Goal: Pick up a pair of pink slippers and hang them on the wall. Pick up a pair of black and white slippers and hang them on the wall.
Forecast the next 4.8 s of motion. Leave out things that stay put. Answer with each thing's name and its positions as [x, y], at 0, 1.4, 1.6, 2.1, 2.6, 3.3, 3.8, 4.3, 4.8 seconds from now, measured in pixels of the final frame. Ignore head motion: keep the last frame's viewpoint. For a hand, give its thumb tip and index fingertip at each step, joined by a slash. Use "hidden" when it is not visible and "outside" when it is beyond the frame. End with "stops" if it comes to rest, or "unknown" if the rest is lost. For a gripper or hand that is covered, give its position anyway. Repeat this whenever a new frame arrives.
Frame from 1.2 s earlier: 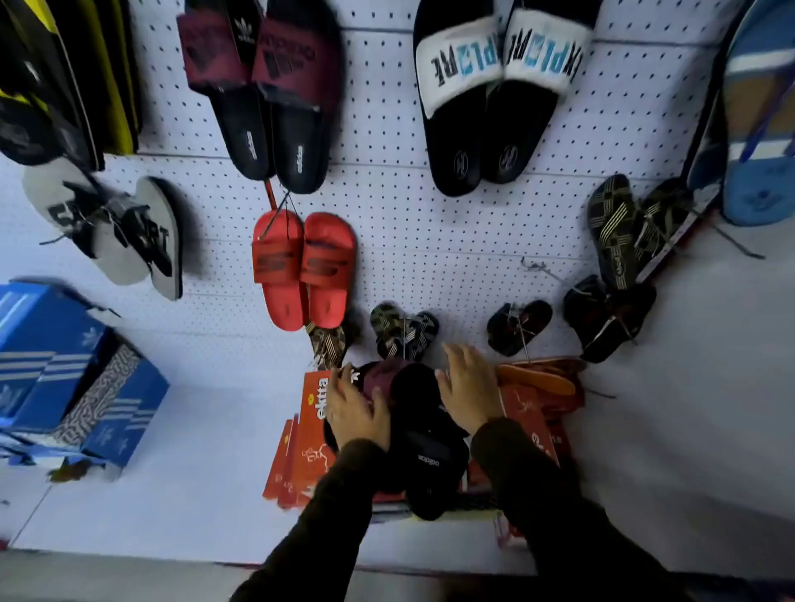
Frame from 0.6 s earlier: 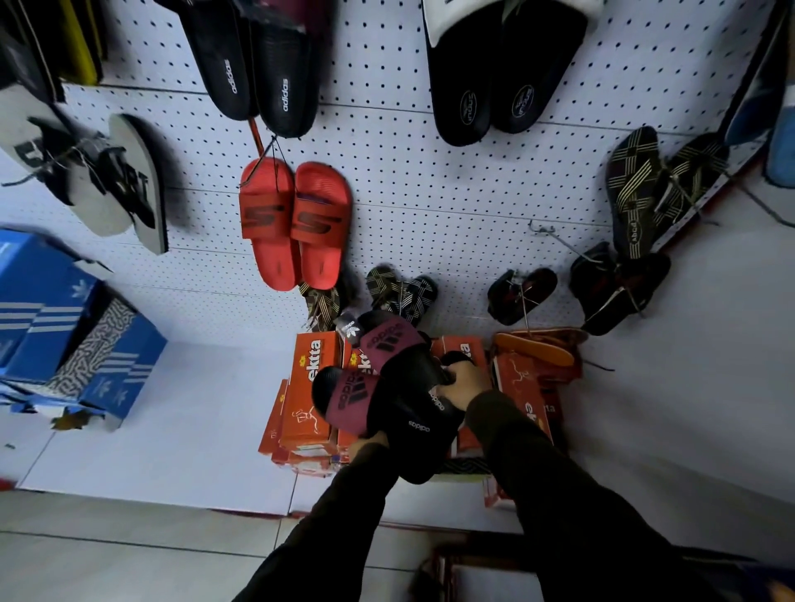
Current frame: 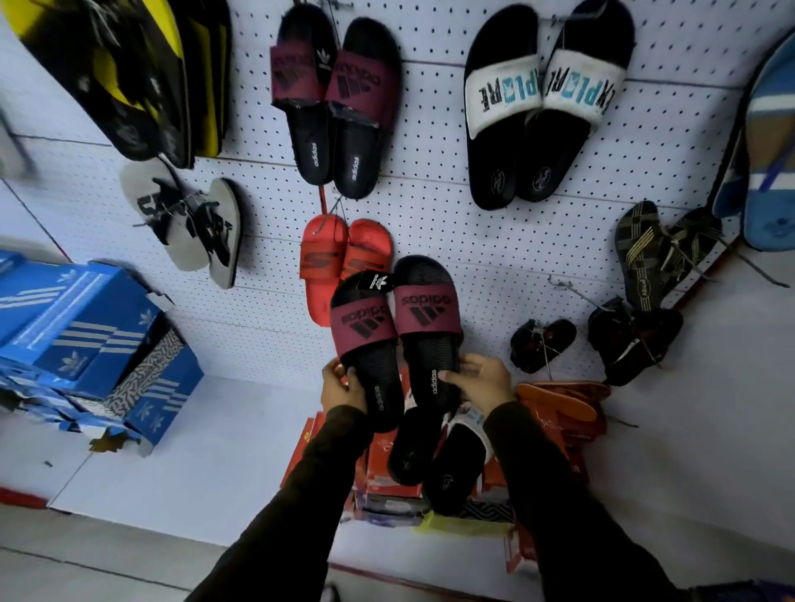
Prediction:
pink and black Adidas slides pair: [397, 335] [312, 123] stops
black and white Explore slides pair: [445, 453] [445, 453] [445, 453] [445, 453] [448, 428] [461, 389] [508, 268] [581, 99] [555, 133]
left hand: [350, 371]/[342, 362] [252, 151]/[246, 139] [265, 180]/[253, 164] [364, 339]/[359, 328] [413, 437]/[399, 425] [413, 423]/[407, 413] [441, 310]/[434, 292] [482, 172]/[473, 146] [484, 185]/[475, 167]
right hand: [440, 378]/[450, 364] [349, 188]/[366, 179] [352, 213]/[371, 201] [422, 353]/[432, 344] [464, 479]/[469, 467] [484, 443]/[492, 420] [532, 335]/[546, 309] [608, 194]/[626, 159] [581, 207]/[596, 183]

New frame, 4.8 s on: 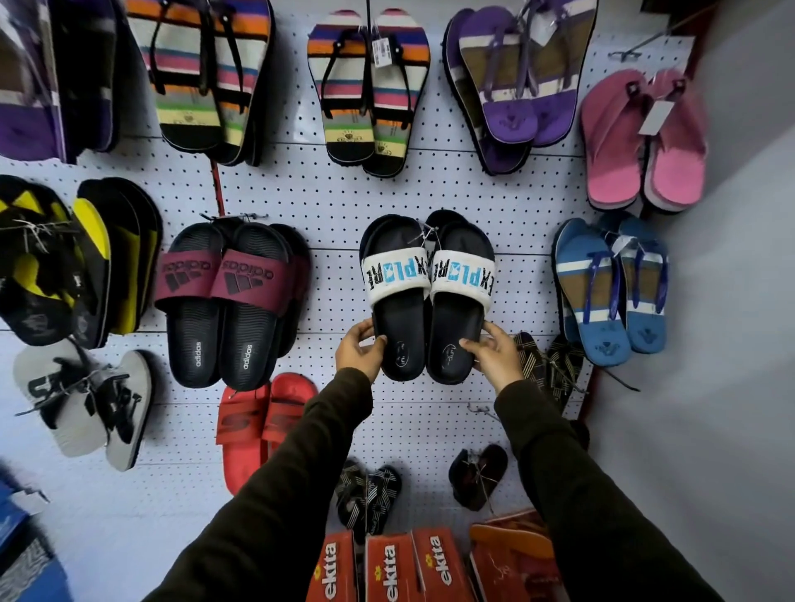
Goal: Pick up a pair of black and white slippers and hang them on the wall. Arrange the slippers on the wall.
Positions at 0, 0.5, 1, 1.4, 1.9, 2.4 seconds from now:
pink and black Adidas slides pair: [224, 302] [224, 302] [224, 302] [223, 290] [240, 290] [241, 288]
black and white Explore slides pair: [429, 295] [429, 285] [419, 282] stops
left hand: [381, 338]/[373, 323] [421, 304]/[405, 265] [413, 300]/[402, 264] [277, 310]/[265, 276] [218, 305]/[206, 272] [227, 305]/[215, 269]
right hand: [462, 348]/[471, 327] [452, 306]/[465, 267] [440, 295]/[455, 262] [324, 308]/[332, 272] [248, 319]/[247, 280] [251, 306]/[255, 268]

